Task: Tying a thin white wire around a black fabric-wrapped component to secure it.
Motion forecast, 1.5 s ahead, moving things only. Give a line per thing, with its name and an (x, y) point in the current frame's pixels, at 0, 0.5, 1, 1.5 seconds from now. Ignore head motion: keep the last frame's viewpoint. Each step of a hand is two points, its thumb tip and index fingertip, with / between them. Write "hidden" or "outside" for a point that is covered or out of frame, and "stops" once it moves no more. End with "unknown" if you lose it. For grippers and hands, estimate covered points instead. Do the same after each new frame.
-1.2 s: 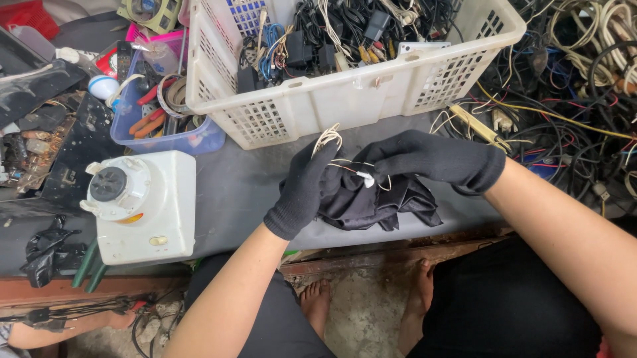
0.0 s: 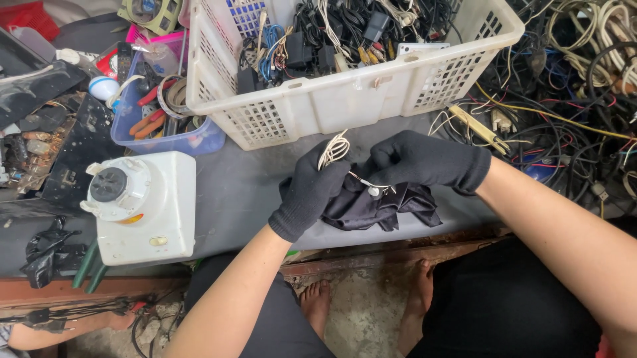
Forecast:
right hand: (371, 186)/(391, 180) (369, 200)/(353, 186) (359, 206)/(349, 199) (369, 161)/(368, 145)

